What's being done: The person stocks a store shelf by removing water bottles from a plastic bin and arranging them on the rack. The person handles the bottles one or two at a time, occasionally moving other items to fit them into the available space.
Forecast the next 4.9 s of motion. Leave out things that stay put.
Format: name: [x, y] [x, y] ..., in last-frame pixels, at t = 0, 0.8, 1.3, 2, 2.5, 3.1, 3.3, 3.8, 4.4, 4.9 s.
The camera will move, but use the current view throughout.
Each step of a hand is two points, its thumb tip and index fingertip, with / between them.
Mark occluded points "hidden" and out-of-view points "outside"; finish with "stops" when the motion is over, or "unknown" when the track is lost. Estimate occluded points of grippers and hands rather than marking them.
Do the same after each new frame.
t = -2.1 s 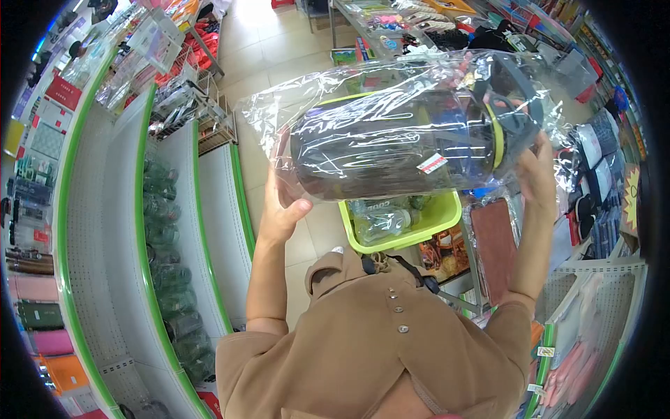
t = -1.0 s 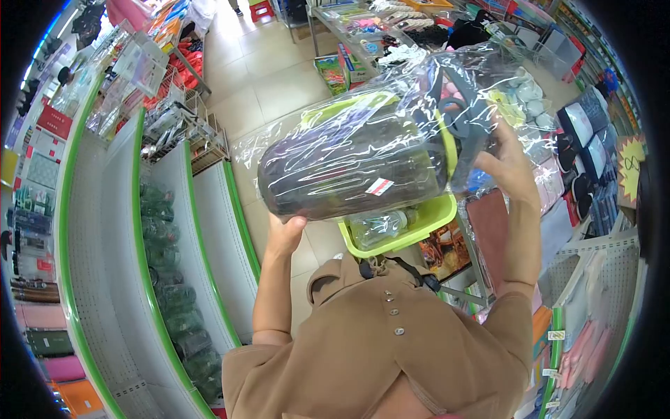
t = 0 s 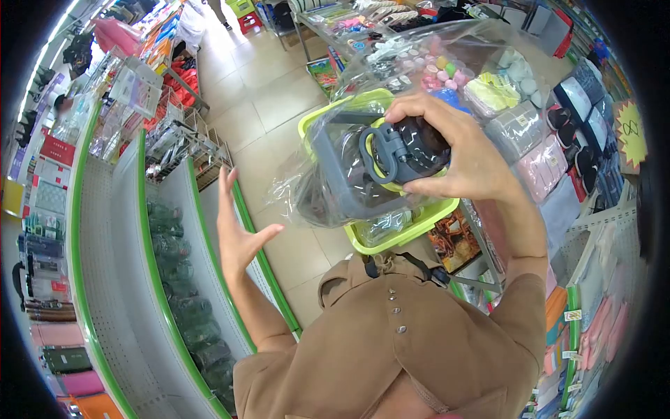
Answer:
large dark water bottle with grey handle in plastic bag: [361, 173] [371, 206] [383, 213] [383, 210] [383, 193] [374, 206] [366, 218] [365, 220] [365, 226] [364, 226]
left hand: [289, 228]/[224, 168] [376, 240]/[342, 147] [369, 252]/[346, 172] [365, 229]/[358, 180] [331, 237]/[308, 129] [308, 170]/[333, 165] [316, 180]/[334, 179] [311, 185]/[326, 179] [327, 211]/[329, 201] [331, 220]/[339, 205]
right hand: [416, 180]/[399, 120] [405, 195]/[369, 154] [391, 170]/[370, 145] [397, 114]/[379, 111] [433, 102]/[408, 103] [414, 135]/[399, 137] [399, 157]/[390, 162] [417, 159]/[403, 161] [393, 202]/[388, 177] [392, 198]/[396, 199]

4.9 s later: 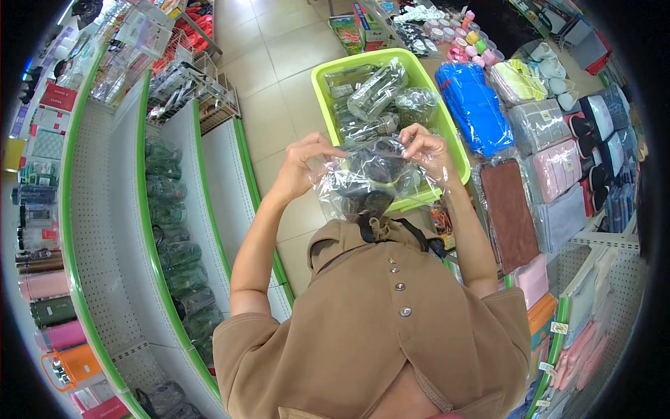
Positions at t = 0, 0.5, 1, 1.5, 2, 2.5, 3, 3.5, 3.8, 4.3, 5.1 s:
large dark water bottle with grey handle in plastic bag: [368, 181] [366, 180] [365, 179] [375, 173] [370, 170] [371, 167] [371, 168] [373, 171] [371, 173] [368, 172] [381, 161]
left hand: [333, 170]/[344, 154] [314, 168]/[317, 172] [307, 170]/[315, 177] [341, 186]/[318, 174] [335, 178]/[326, 169] [329, 174]/[322, 152] [335, 174]/[316, 126] [335, 173]/[333, 140] [339, 212]/[304, 149] [358, 195]/[322, 147] [382, 216]/[349, 173]
right hand: [403, 157]/[407, 158] [407, 154]/[410, 162] [419, 160]/[412, 164] [428, 156]/[425, 159] [409, 171]/[418, 145] [412, 178]/[419, 175] [409, 172]/[415, 171] [407, 169]/[413, 147] [409, 169]/[412, 146] [396, 184]/[407, 146] [415, 158]/[410, 137]

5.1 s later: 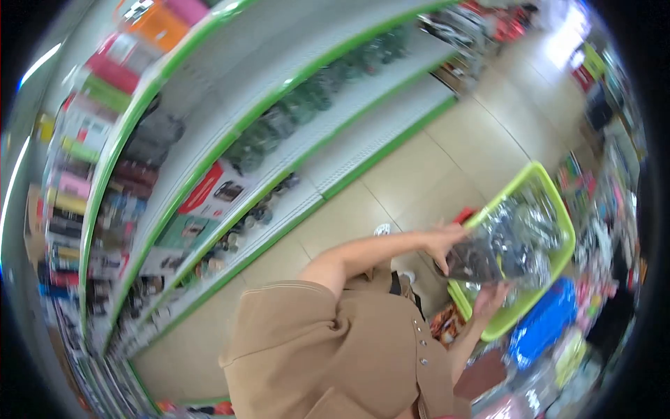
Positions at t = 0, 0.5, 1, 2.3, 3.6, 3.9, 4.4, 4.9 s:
large dark water bottle with grey handle in plastic bag: [490, 255] [402, 215] [214, 142] hidden [186, 110] [186, 106] [187, 99] [187, 99]
left hand: [444, 274]/[472, 230] [391, 263]/[407, 217] [238, 180]/[241, 151] [180, 122]/[182, 116] [183, 126]/[176, 125] [193, 133]/[191, 127] [255, 167]/[260, 159] [367, 204]/[377, 195]
right hand: [501, 285]/[515, 273] [405, 230]/[444, 196] [215, 149]/[223, 105] [217, 85]/[212, 75] [196, 114]/[195, 101] [216, 117]/[213, 107] [281, 161]/[286, 146] [409, 224]/[423, 214]

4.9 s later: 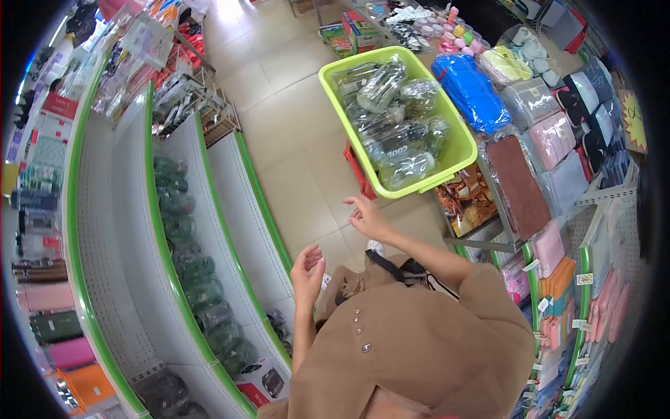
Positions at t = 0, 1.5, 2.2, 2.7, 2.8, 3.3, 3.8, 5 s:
clear greenish bottle with white lettering in plastic wrap: [382, 84] [375, 57] [361, 139] [237, 322] [221, 345] outside [179, 391] hidden
left hand: [323, 260]/[316, 247] [370, 91]/[364, 72] [372, 214]/[322, 155] [288, 345]/[225, 321] [273, 360]/[215, 341] [237, 411]/[201, 409] [186, 379]/[170, 379] [193, 366]/[186, 366]
right hand: [352, 220]/[346, 203] [399, 171]/[411, 160] [378, 199]/[364, 145] [305, 289]/[279, 264] [283, 319]/[253, 284] [223, 413]/[190, 384] [172, 379]/[153, 361] [172, 351]/[152, 338]

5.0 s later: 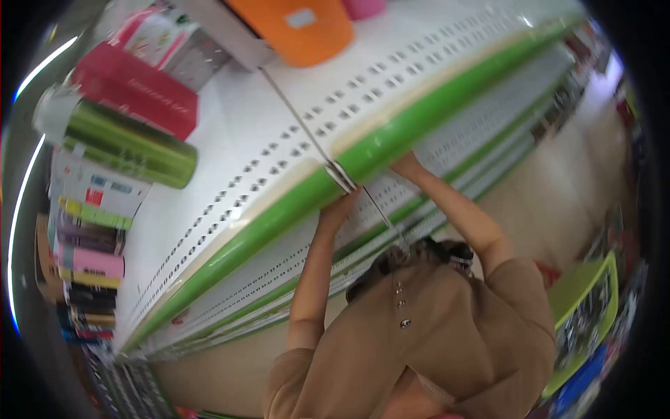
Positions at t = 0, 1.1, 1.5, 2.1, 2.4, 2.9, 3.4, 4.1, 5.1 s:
yellowish clear bottle with orange lid trim in plastic wrap: [585, 338] [585, 338] [585, 338] [585, 338] [589, 334] [589, 334] [590, 345] [587, 338] [607, 292]
left hand: [358, 188]/[345, 172] [495, 312]/[503, 299] [535, 323]/[543, 312] [573, 312]/[577, 307] [586, 288]/[589, 284] [591, 288]/[593, 286] [588, 292]/[590, 290] [583, 333]/[580, 319] [581, 284]/[582, 254]
right hand: [370, 154]/[378, 120] [538, 327]/[548, 329] [553, 342]/[549, 357] [585, 337]/[586, 357] [596, 324]/[595, 346] [595, 325]/[595, 346] [593, 335]/[597, 356] [580, 345]/[579, 357] [587, 322]/[593, 293]

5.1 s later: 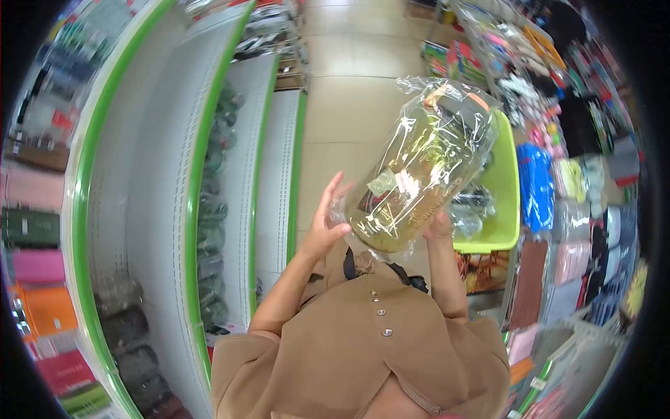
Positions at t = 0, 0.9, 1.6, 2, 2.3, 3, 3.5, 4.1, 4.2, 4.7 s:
clear greenish bottle with white lettering in plastic wrap: [118, 296] [118, 296] [118, 296] [129, 312] [125, 303] [115, 279] hidden hidden hidden hidden
yellowish clear bottle with orange lid trim in plastic wrap: [419, 173] [147, 246] [124, 263] [125, 261] [132, 264] [114, 252] hidden hidden hidden hidden
smoky grey bottle with dark lid in plastic wrap: [464, 123] [464, 123] [464, 123] [464, 123] [464, 123] [464, 123] [464, 123] [468, 119] [468, 123] [456, 104]
left hand: [351, 227]/[345, 181] [163, 261]/[148, 255] [143, 258]/[126, 277] [141, 283]/[133, 299] [136, 281]/[130, 294] [226, 218]/[223, 212] [319, 151]/[320, 145] [394, 109]/[395, 105] [401, 107]/[402, 103] [443, 102]/[443, 106]
right hand: [437, 213]/[420, 177] [141, 224]/[134, 203] [141, 260]/[117, 241] [136, 255]/[114, 240] [135, 254]/[122, 248] [244, 194]/[239, 170] [426, 136]/[444, 142] [452, 108]/[465, 138] [455, 113]/[466, 141] [447, 102]/[470, 115]

